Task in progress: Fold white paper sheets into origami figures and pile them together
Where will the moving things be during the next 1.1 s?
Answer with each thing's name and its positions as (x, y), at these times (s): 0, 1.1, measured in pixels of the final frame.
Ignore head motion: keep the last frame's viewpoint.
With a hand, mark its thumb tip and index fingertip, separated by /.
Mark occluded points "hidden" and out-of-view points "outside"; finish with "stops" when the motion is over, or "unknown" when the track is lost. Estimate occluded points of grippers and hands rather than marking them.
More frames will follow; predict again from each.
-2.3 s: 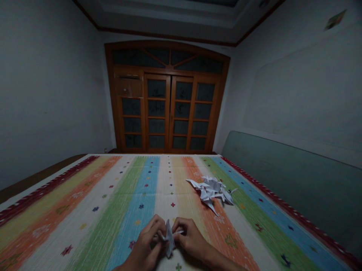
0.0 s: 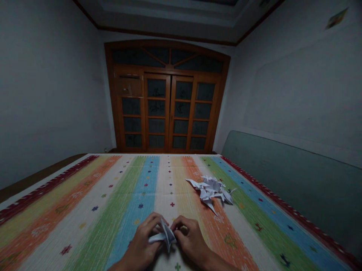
left hand: (164, 240)/(170, 232) (163, 245)/(171, 241)

